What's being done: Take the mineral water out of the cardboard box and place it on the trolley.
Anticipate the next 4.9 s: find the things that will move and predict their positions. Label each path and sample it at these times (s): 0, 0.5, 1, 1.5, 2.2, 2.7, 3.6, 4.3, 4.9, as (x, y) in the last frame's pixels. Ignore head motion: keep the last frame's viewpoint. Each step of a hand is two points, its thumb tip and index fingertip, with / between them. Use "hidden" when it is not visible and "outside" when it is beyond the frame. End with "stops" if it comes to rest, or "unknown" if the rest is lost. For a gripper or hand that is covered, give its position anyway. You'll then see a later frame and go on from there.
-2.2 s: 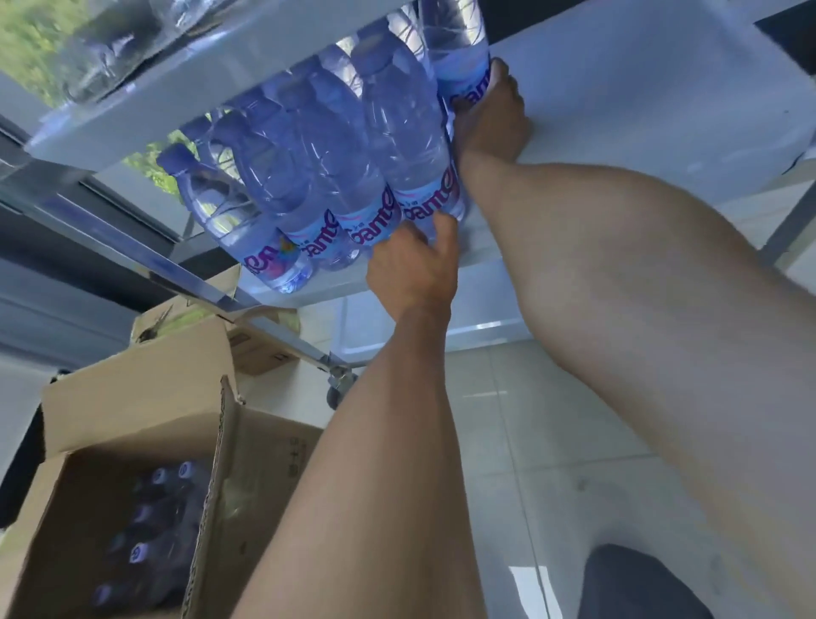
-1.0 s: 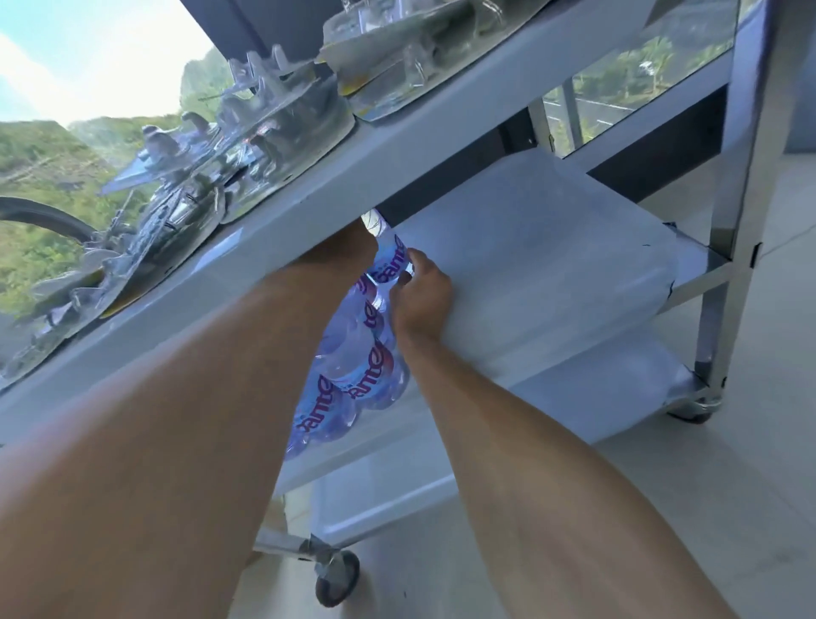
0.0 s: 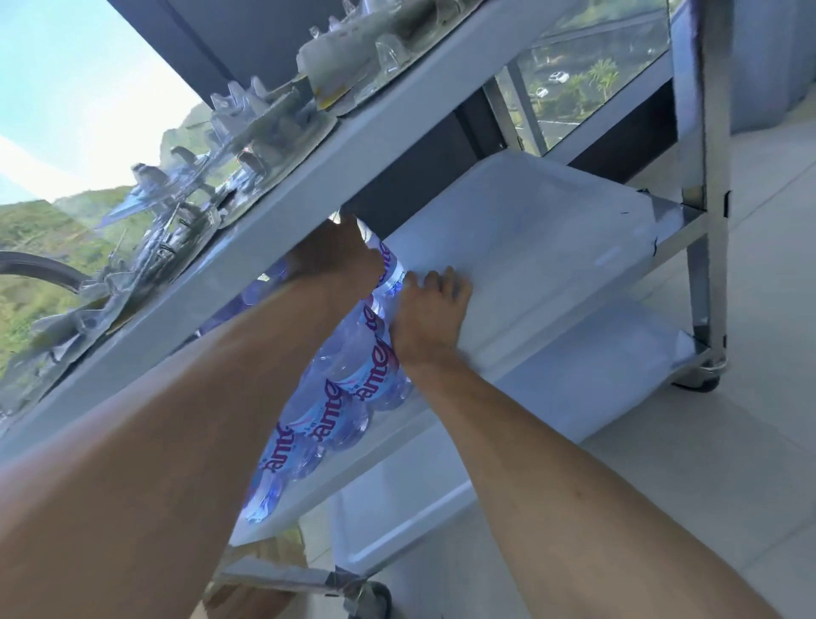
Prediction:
clear Ganten water bottle: (381, 263) (358, 271) stops
left hand: (362, 248)/(340, 214) (375, 244)/(357, 226) (299, 477)/(304, 427) outside outside outside outside outside outside
right hand: (400, 309)/(414, 272) (404, 294)/(414, 278) (390, 420)/(412, 376) outside outside outside outside outside outside/(285, 566)

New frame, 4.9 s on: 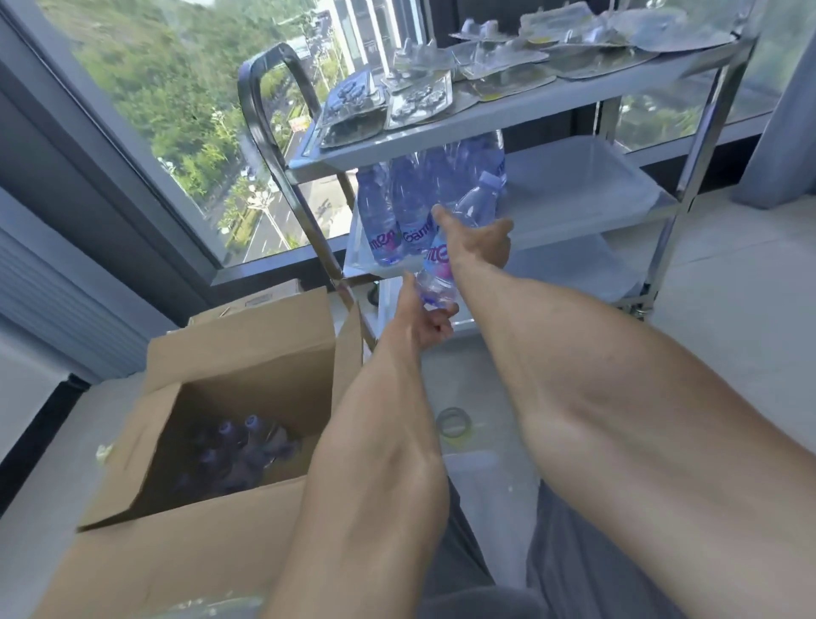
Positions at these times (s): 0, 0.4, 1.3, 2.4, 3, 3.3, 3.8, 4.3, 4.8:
clear Ganten water bottle: (456, 243) (493, 226) (531, 150) (510, 170) (504, 164) stops
left hand: (410, 268)/(442, 288) (468, 265)/(490, 275) (490, 191)/(467, 198) (483, 202)/(473, 222) (462, 225)/(460, 245) (422, 233)/(388, 248) (422, 234)/(374, 243) (403, 228)/(365, 239) (391, 226)/(364, 236)
right hand: (436, 203)/(487, 226) (467, 204)/(499, 209) (519, 157)/(540, 143) (510, 200)/(523, 194) (518, 191)/(516, 190) (508, 187)/(509, 186) (508, 192)/(511, 192) (478, 215)/(485, 197) (475, 219)/(490, 196)

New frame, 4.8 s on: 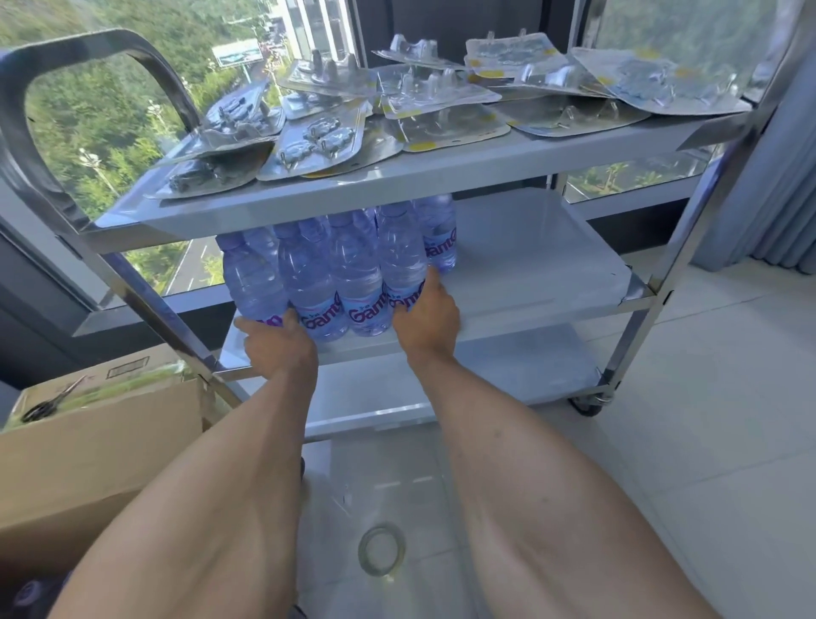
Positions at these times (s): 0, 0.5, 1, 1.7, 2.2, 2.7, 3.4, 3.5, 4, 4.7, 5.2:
clear Ganten water bottle: hidden (66, 604) (66, 604) (66, 604) (66, 604) outside outside outside outside (118, 524) (322, 439)
left hand: (287, 308)/(247, 319) (256, 347)/(210, 344) (53, 505)/(66, 499) outside outside/(50, 597) outside outside outside outside (127, 547)/(190, 574) (282, 486)/(315, 492)
right hand: (406, 303)/(427, 272) (365, 368)/(394, 323) (156, 461)/(158, 435) outside/(162, 582) outside/(143, 592) outside/(132, 605) outside outside outside (107, 444)/(149, 464) (322, 362)/(390, 369)

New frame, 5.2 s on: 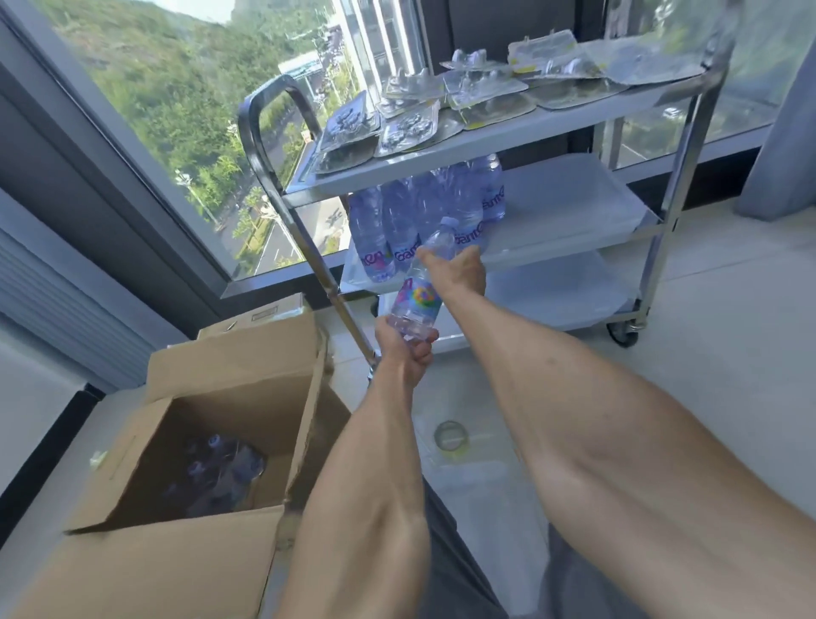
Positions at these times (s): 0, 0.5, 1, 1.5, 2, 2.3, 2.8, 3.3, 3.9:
clear Ganten water bottle: (422, 286) (484, 258) (506, 191) (499, 193) stops
left hand: (398, 321)/(417, 325) (471, 301)/(481, 288) (456, 241)/(451, 241) (475, 218)/(460, 236) (471, 225)/(461, 241) (470, 224)/(460, 241) (464, 251)/(461, 258) (458, 261)/(448, 259) (312, 320)/(308, 322)
right hand: (421, 245)/(457, 257) (458, 238)/(494, 230) (490, 204)/(519, 183) (490, 210)/(505, 191) (499, 222)/(509, 210) (501, 221)/(510, 209) (500, 225)/(508, 219) (498, 230)/(515, 211) (397, 290)/(392, 270)

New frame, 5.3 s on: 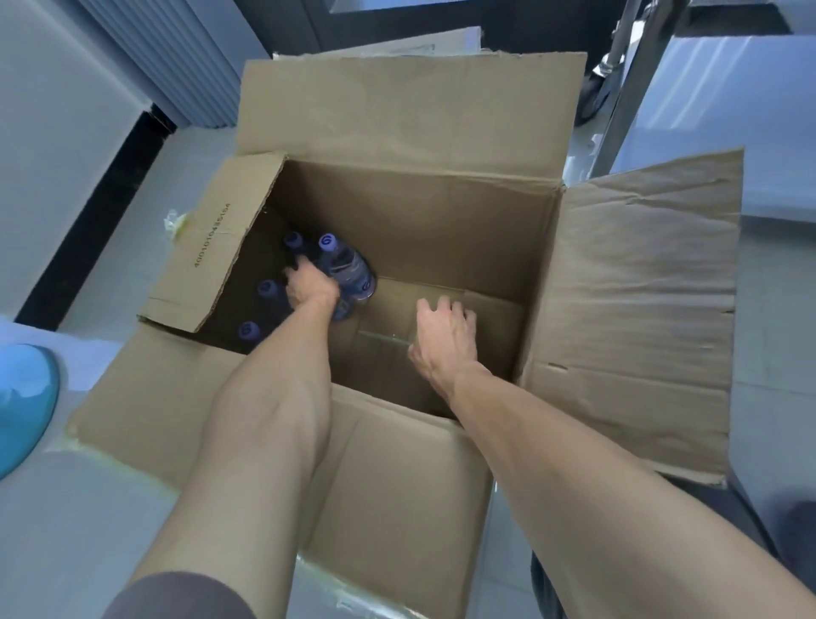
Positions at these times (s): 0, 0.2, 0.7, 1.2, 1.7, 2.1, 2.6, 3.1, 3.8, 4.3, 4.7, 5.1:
clear Ganten water bottle: (334, 303) (334, 305) (370, 248) (534, 139) outside outside outside outside outside outside outside outside
left hand: (329, 277)/(303, 258) (313, 285)/(300, 275) (320, 227)/(312, 206) outside outside unknown
right hand: (415, 340)/(422, 314) (416, 339)/(417, 320) (408, 251)/(424, 229) (539, 110)/(599, 116) outside outside outside outside outside outside outside outside

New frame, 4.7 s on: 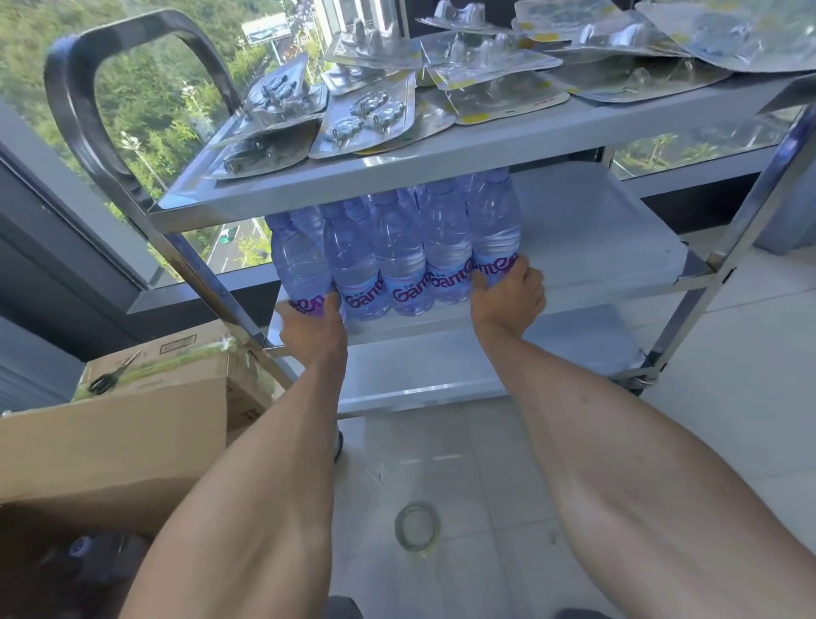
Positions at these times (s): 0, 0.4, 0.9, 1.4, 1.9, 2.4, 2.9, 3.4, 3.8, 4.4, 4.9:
clear Ganten water bottle: (111, 555) (111, 555) (111, 555) (111, 555) (111, 555) (111, 555) (111, 555) (111, 555) (111, 555) (123, 555) (129, 561)
left hand: (331, 291)/(302, 301) (330, 295)/(301, 297) (336, 307)/(305, 298) (340, 308)/(301, 302) (331, 317)/(294, 304) (263, 358)/(252, 343) (120, 539)/(122, 532) outside outside (92, 555)/(76, 549) (80, 568)/(76, 558)
right hand: (480, 275)/(518, 262) (483, 279)/(535, 257) (481, 307)/(514, 279) (465, 320)/(500, 287) (438, 327)/(460, 295) (391, 353)/(394, 330) (154, 442)/(142, 436) (39, 599)/(48, 581) (87, 603)/(87, 576) (170, 572)/(180, 552) (168, 566)/(182, 541)

